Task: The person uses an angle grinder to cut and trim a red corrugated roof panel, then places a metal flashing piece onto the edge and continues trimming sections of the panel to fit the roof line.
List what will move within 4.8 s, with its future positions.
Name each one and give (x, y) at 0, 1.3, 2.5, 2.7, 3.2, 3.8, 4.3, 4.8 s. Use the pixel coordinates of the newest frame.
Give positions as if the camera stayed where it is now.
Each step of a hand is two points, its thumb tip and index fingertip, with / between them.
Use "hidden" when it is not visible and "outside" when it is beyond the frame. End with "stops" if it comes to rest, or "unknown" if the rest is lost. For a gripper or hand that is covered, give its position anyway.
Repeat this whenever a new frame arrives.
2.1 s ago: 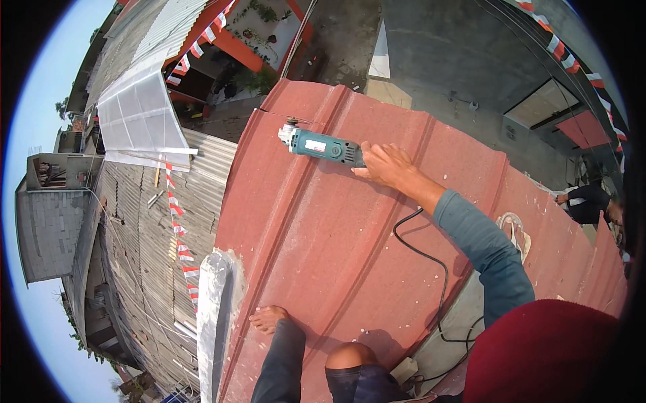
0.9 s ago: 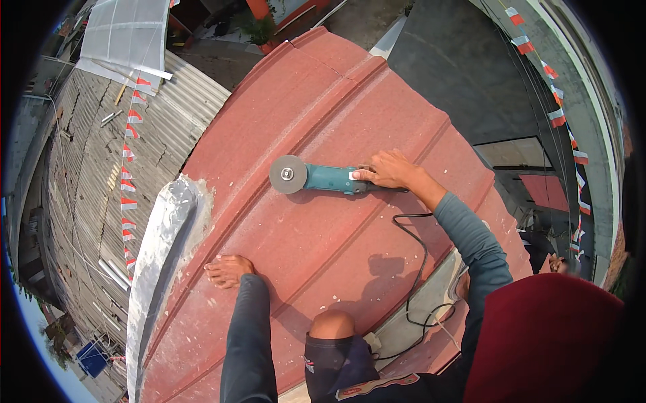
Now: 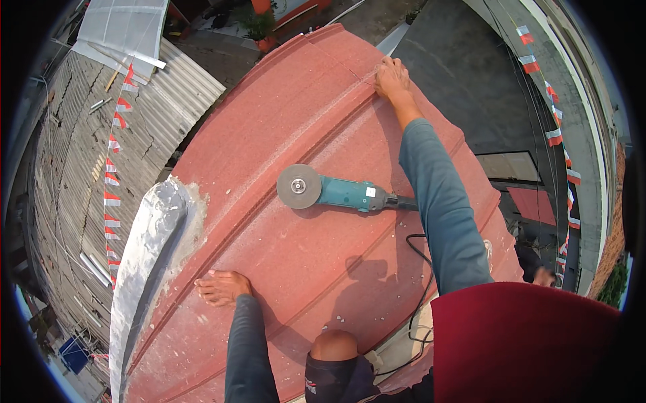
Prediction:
red roof panel strip with silver underside: (348, 52) (352, 50) (408, 67) (400, 69) (400, 73) (396, 71) (398, 76) (408, 82)
right hand: (375, 74)/(377, 67) (387, 67)/(396, 45) (419, 44)/(407, 48) (417, 46)/(403, 54) (420, 45)/(408, 45) (420, 51)/(411, 47) (421, 67)/(418, 61) (438, 71)/(440, 69)

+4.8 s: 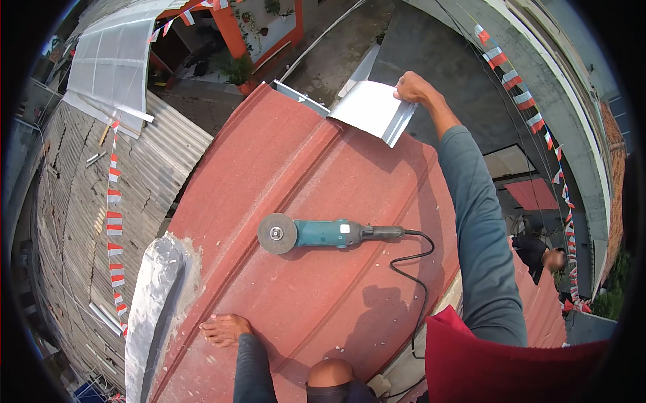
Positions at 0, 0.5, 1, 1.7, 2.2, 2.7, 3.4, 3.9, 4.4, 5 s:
teal angle grinder: (321, 234) (321, 234) (321, 234) (321, 234) (321, 234) (321, 234) (314, 230) (310, 230) (323, 219) (431, 192)
red roof panel strip with silver underside: (373, 111) (380, 114) (388, 114) (365, 106) (372, 111) (377, 93) (324, 96) stops
left hand: (211, 317)/(200, 327) (212, 315)/(201, 326) (212, 315)/(200, 325) (210, 314)/(199, 325) (210, 314)/(199, 324) (207, 312)/(198, 324) (204, 310)/(193, 321) (200, 307)/(189, 317) (206, 302)/(195, 312) (262, 269)/(236, 261)
right hand: (398, 94)/(400, 91) (408, 95)/(412, 95) (424, 100)/(424, 101) (396, 98)/(394, 82) (374, 133)/(383, 117) (371, 107)/(372, 107) (361, 243)/(370, 218) (354, 231)/(356, 215) (364, 246)/(372, 221) (447, 240)/(452, 230)

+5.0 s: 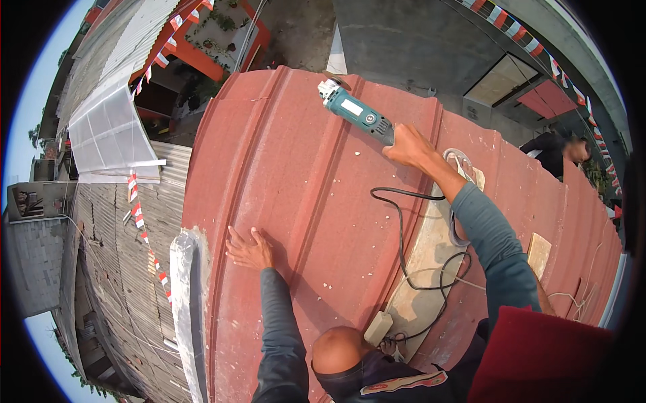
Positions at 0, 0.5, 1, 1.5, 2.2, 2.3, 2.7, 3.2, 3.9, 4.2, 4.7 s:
teal angle grinder: (355, 112) (309, 120) (290, 123) (306, 119) (282, 116) (286, 117) (284, 119) (281, 115) (272, 119) (284, 116) (281, 119)
left hand: (249, 232)/(229, 232) (259, 224)/(242, 220) (257, 225)/(241, 221) (239, 261)/(225, 262) (235, 264)/(220, 264) stops
right hand: (391, 148)/(397, 138) (349, 144)/(355, 130) (330, 150)/(336, 138) (345, 145)/(354, 134) (322, 137)/(326, 127) (324, 138)/(327, 127) (323, 138)/(326, 127) (322, 133)/(324, 123) (316, 138)/(319, 126) (322, 136)/(325, 125) (321, 136)/(324, 126)

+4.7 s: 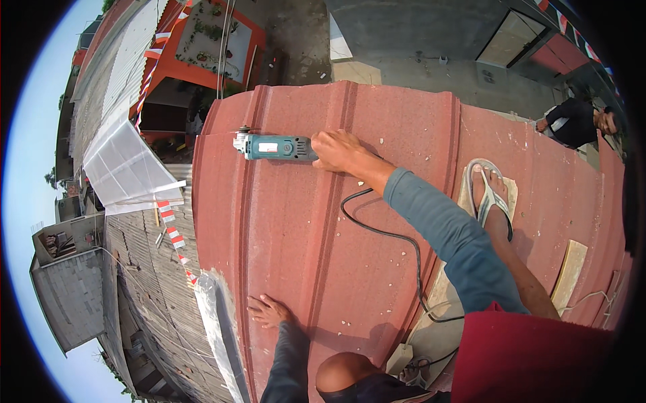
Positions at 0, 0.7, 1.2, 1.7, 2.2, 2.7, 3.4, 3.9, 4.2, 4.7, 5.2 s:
teal angle grinder: (275, 147) (276, 146) (280, 145) (283, 146) (283, 145) (286, 144) (282, 154) (264, 172) (276, 150) (279, 145) (279, 145)
right hand: (321, 161)/(324, 148) (321, 159)/(321, 148) (324, 161)/(325, 147) (326, 162)/(327, 146) (326, 163)/(328, 147) (329, 160)/(330, 145) (329, 174)/(336, 154) (315, 197)/(324, 172) (324, 169)/(328, 151) (322, 164)/(325, 149) (322, 162)/(324, 147)

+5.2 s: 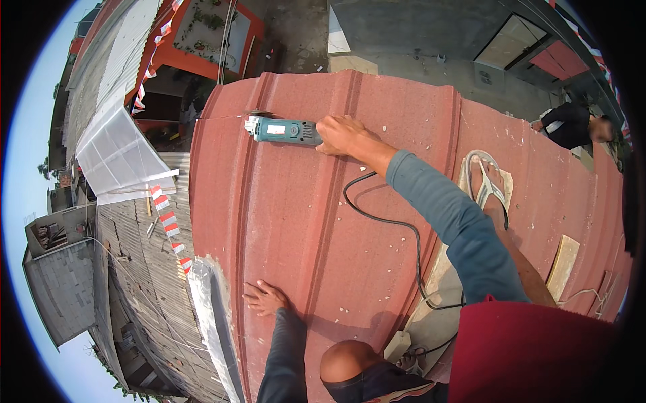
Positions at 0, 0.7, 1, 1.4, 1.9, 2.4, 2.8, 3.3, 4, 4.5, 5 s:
teal angle grinder: (283, 130) (282, 129) (286, 129) (288, 129) (296, 129) (303, 130) (302, 128) (309, 129) (319, 130) (325, 130) (329, 129)
right hand: (325, 148)/(326, 134) (323, 146)/(326, 132) (327, 145)/(332, 132) (328, 146)/(333, 131) (339, 148)/(342, 133) (343, 149)/(346, 133) (348, 149)/(352, 133) (354, 150)/(357, 135) (362, 151)/(371, 135) (369, 151)/(377, 135) (376, 151)/(380, 135)

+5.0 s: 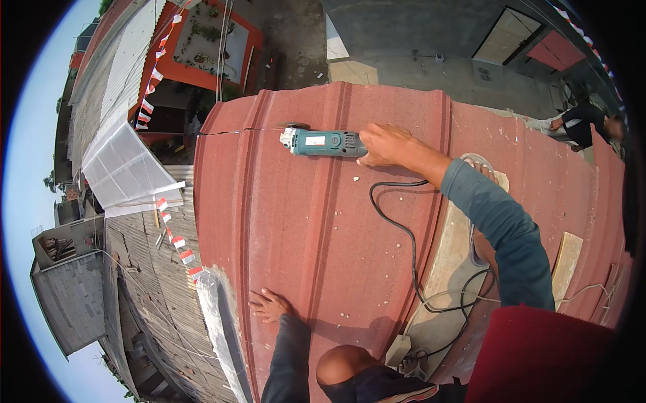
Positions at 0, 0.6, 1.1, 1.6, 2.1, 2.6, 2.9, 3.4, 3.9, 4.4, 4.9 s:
teal angle grinder: (322, 142) (327, 143) (330, 142) (333, 142) (339, 142) (335, 151) (340, 150) (318, 175) (285, 221) (291, 221) (286, 224)
right hand: (368, 160)/(372, 145) (374, 162)/(381, 147) (377, 163)/(385, 148) (380, 162)/(390, 146) (387, 162)/(396, 147) (390, 171)/(395, 150) (392, 172)/(397, 149) (379, 184)/(379, 161) (331, 220)/(319, 197) (336, 216)/(316, 197) (312, 226)/(318, 193)

